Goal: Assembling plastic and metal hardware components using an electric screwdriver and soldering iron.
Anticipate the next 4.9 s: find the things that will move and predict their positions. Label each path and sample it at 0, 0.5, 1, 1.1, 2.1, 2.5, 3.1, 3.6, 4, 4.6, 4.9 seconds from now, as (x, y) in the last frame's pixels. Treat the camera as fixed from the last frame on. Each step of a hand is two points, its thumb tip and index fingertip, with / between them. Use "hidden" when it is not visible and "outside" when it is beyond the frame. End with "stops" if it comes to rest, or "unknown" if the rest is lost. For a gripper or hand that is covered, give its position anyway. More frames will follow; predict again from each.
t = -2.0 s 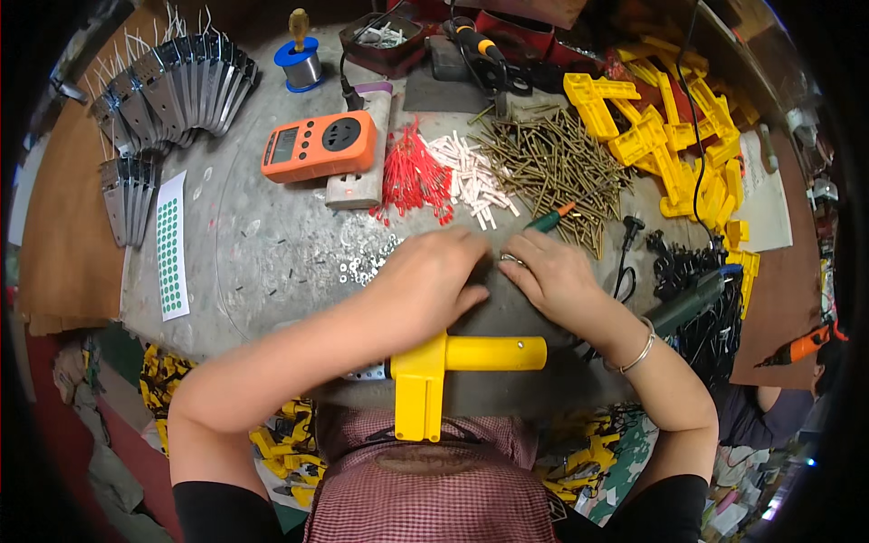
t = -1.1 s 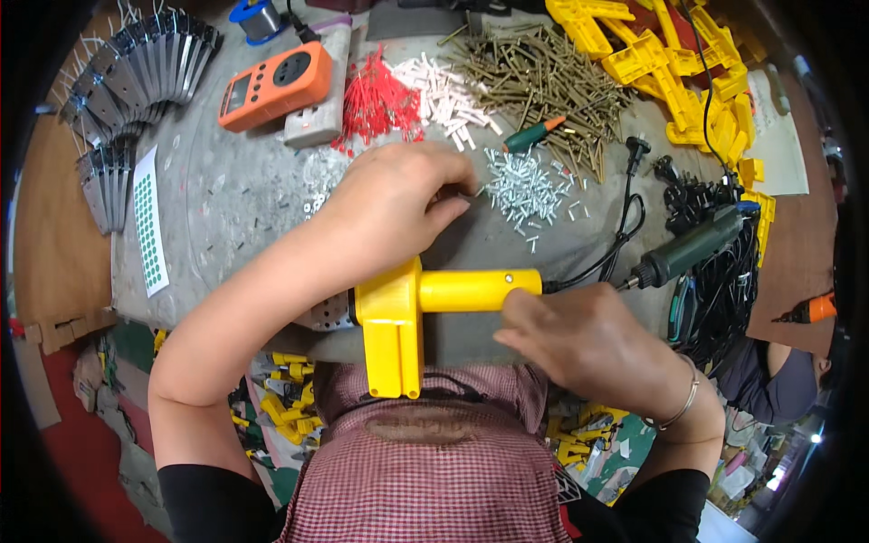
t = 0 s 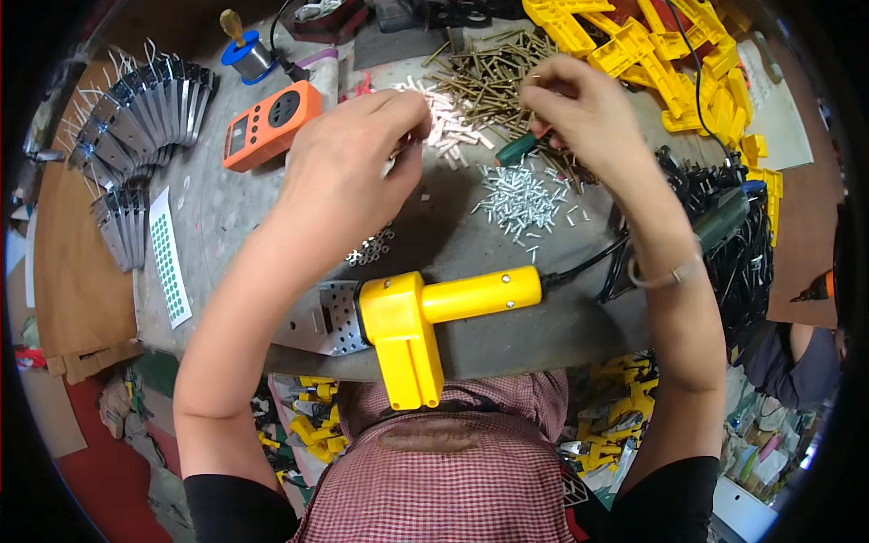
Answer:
yellow pipe welder with metal plate and cord: (396, 307) (397, 339) (426, 338) (421, 327) (413, 303) (411, 316) (410, 311) (426, 298) (458, 295) (420, 248) (429, 246)
dark green electric screwdriver: (717, 223) (717, 223) (717, 223) (717, 223) (732, 274) (599, 272) (593, 322) (571, 327) (299, 297) (381, 432) (347, 436)
small silver screw: (509, 304) (502, 301) (528, 299) (516, 296) (515, 302) hidden hidden hidden hidden hidden hidden
left hand: (404, 148)/(414, 127) (416, 299)/(445, 271) (464, 291)/(455, 279) (442, 279)/(443, 266) (481, 318)/(488, 280) (487, 324)/(492, 288) (493, 316)/(491, 294) (451, 386)/(465, 340) (459, 399)/(475, 373) (433, 328)/(451, 287) (442, 326)/(452, 293)
right hand: (527, 95)/(526, 98) (472, 332)/(466, 317) (463, 339)/(459, 323) (458, 347)/(449, 319) (796, 275)/(762, 188) (671, 338)/(628, 220) (679, 427)/(666, 271) (702, 453)/(655, 261) (252, 395)/(335, 206) outside/(409, 509) (392, 510)/(360, 474)

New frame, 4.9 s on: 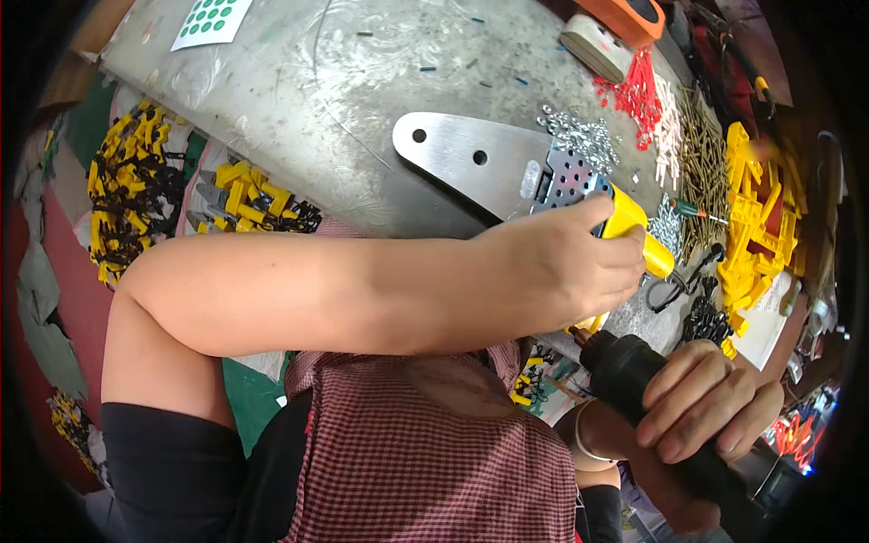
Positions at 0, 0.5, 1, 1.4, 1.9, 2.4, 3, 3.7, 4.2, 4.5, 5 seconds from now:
yellow pipe welder with metal plate and cord: (614, 214) (611, 207) (607, 213) (594, 261) (584, 254) (581, 253) (580, 254) stops
dark green electric screwdriver: (672, 414) (701, 430) (694, 414) (744, 373) (690, 311) (687, 304) (668, 335) (669, 342) stops
small silver nut: hidden hidden hidden hidden hidden hidden hidden hidden (499, 255) (510, 262) (523, 272)
left hand: (585, 290)/(618, 273) (579, 296)/(616, 269) (585, 304)/(612, 279) (526, 280)/(583, 190) (515, 284)/(563, 197) (512, 283)/(562, 203) (513, 279)/(561, 198) (497, 141)/(504, 138) (482, 256)/(485, 262) (496, 260)/(503, 260) (502, 272)/(519, 253)
right hand: (710, 471)/(726, 444) outside/(767, 461) (662, 515)/(719, 435) (780, 404)/(788, 356) (730, 336)/(730, 302) (735, 331)/(732, 295) (709, 357)/(708, 327) (702, 361)/(699, 321) (698, 364)/(695, 330) (706, 366)/(702, 338) (712, 366)/(712, 330)

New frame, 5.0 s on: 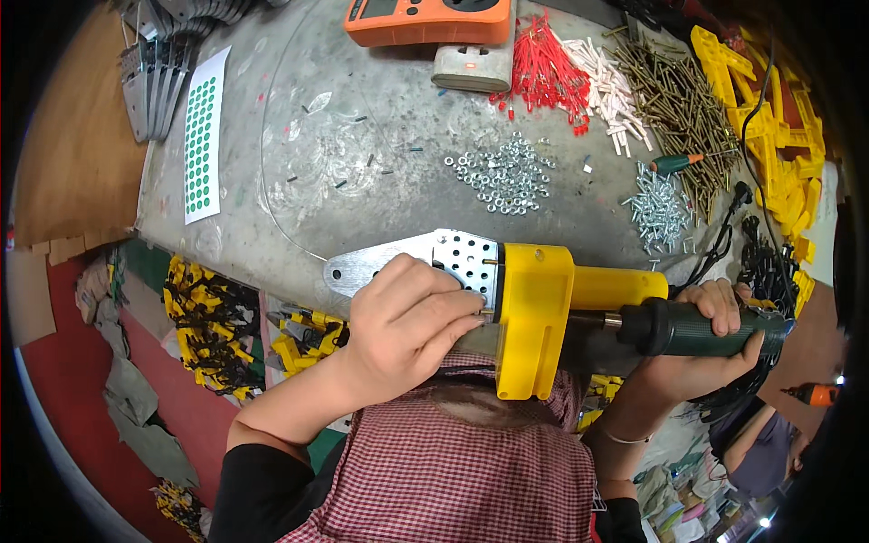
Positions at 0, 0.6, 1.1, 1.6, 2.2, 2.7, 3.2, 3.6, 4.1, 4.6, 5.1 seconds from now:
dark green electric screwdriver: (695, 329) (698, 328) (695, 335) (722, 310) (701, 295) (705, 295) (691, 293) (696, 294) (699, 305) (699, 305) (705, 314)
left hand: (471, 318)/(471, 300) (468, 317)/(471, 306) (471, 320)/(475, 312) (437, 191)/(440, 174) (466, 281)/(462, 276) (462, 281)/(465, 269) (439, 233)/(456, 210) (470, 222)/(465, 215) (453, 288)/(448, 279) (452, 282)/(452, 268) (455, 290)/(470, 270)
right hand: (760, 337)/(750, 293) (763, 335)/(747, 304) (763, 343)/(750, 309) (787, 323)/(777, 274) (767, 296)/(750, 261) (770, 291)/(750, 257) (754, 284)/(735, 249) (756, 288)/(737, 251) (764, 301)/(744, 272) (768, 299)/(747, 270) (772, 305)/(752, 280)

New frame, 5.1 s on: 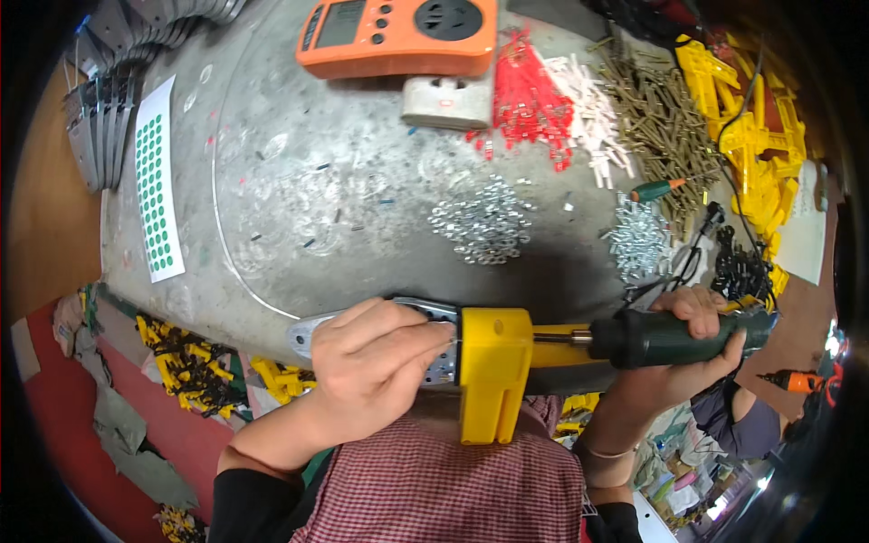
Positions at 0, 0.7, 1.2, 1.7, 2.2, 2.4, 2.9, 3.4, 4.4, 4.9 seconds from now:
yellow pipe welder with metal plate and cord: (494, 346) (498, 385) (278, 246) stops
dark green electric screwdriver: (676, 339) (749, 291) stops
metal heating plate with white wires: (80, 138) (80, 138) (80, 138) (93, 113) (479, 366) (514, 355) (524, 364) (514, 324) (488, 336) (517, 354)
black gasket ring: hidden hidden hidden hidden hidden (656, 33) (605, 250) (605, 307) (553, 342) (553, 342)
yellow plastic handle housing: hidden hidden hidden hidden hidden hidden (759, 157) (759, 157) (758, 156) (523, 372)
left hand: (433, 343)/(447, 328) (396, 396)/(419, 396) (211, 260)/(200, 238) (117, 128)/(85, 131) (428, 394)/(429, 326) (478, 393)/(514, 317) (528, 388)/(557, 287) (520, 344)/(552, 255) (529, 383)/(557, 284) (564, 445)/(529, 323)
right hand: (743, 332)/(724, 309) (691, 233)/(700, 243) outside (487, 24)/(482, 7) (757, 90)/(750, 89) (647, 43)/(650, 31) (630, 259)/(626, 235) (601, 335)/(615, 319) (745, 187)/(747, 159) (697, 183)/(707, 177)

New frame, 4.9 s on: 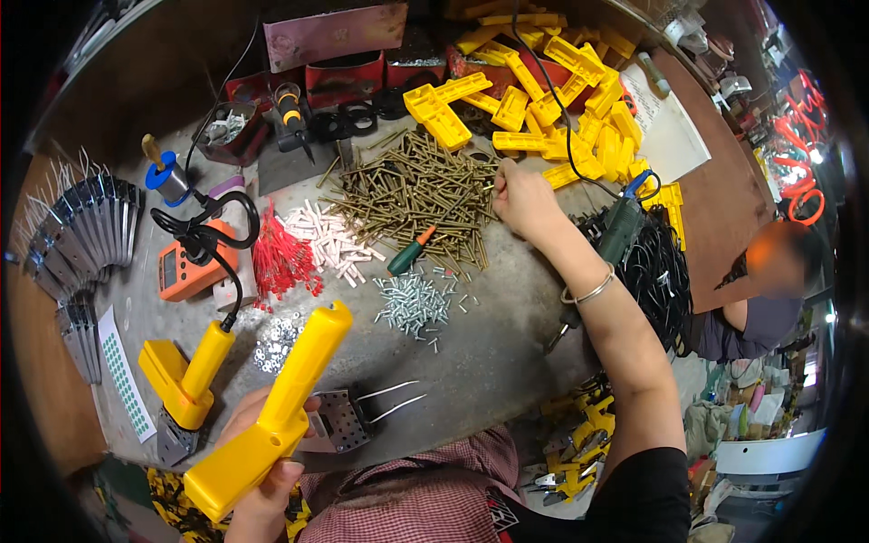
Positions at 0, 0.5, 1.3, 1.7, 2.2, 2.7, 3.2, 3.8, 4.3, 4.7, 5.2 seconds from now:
dark green electric screwdriver: (615, 236) (615, 236) (615, 236) (615, 236) (615, 236) (615, 236) (615, 236) (615, 236) (610, 235) (546, 325) (533, 337)
metal heating plate with white wires: (329, 422) (329, 422) (329, 422) (329, 422) (329, 422) (330, 422) (331, 423) (315, 415) (308, 428) stops
yellow plastic handle housing: (272, 428) (266, 410) (299, 380) (255, 364) (254, 405) (320, 379) (397, 383) (381, 378) (386, 393) (386, 391) (374, 393)
long brass screw: hidden hidden (349, 383) (315, 362) hidden hidden hidden hidden (414, 419) stops
long brass screw: hidden hidden hidden (296, 336) (239, 433) hidden hidden hidden hidden hidden hidden
left hand: (287, 463)/(293, 403) (236, 462)/(272, 375) (328, 417)/(297, 360) (304, 431)/(290, 341) (302, 401)/(242, 359) (385, 483)/(359, 374) (382, 439)/(350, 382) (401, 448)/(417, 393) (382, 437)/(392, 387) (390, 436)/(394, 372) (388, 435)/(392, 376)
right hand: (499, 198)/(505, 186) (502, 220)/(497, 189) (384, 385)/(365, 379) (297, 388)/(291, 223) (274, 436)/(232, 443) (422, 374)/(370, 352) (448, 396)/(434, 372) (434, 413)/(421, 390) (579, 264)/(631, 240) (610, 273)/(571, 260) (602, 298)/(560, 286)

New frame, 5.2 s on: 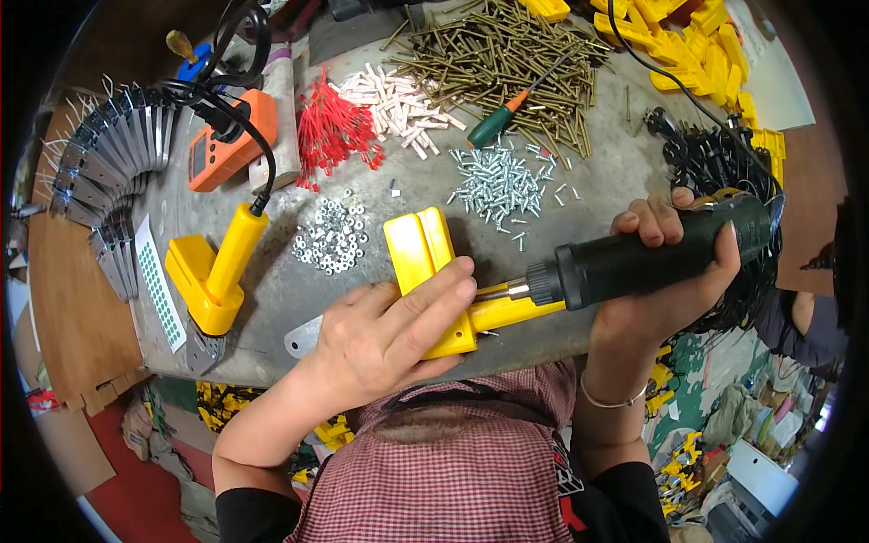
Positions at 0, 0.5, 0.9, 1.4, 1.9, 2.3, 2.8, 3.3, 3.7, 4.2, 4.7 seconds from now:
dark green electric screwdriver: (649, 255) (625, 247) (621, 247) (632, 241) (629, 250) (631, 249) (628, 249) (630, 243) (629, 257) stops
left hand: (446, 350)/(465, 275) (456, 366)/(464, 276) (287, 302)/(286, 249) (321, 305)/(308, 292) (398, 329)/(386, 327) (392, 327)/(382, 323) (385, 337)/(376, 319) (381, 343)/(379, 328) (388, 329)/(375, 332) (385, 328)/(376, 314) (394, 330)/(389, 316)
right hand: (729, 228)/(688, 197) (709, 211)/(666, 181) (702, 210)/(667, 177) (707, 210)/(671, 175) (710, 216)/(672, 190) (710, 213)/(669, 192) (711, 212)/(668, 186) (710, 206)/(669, 176) (715, 224)/(673, 200) (722, 214)/(674, 193) (720, 209)/(671, 188)

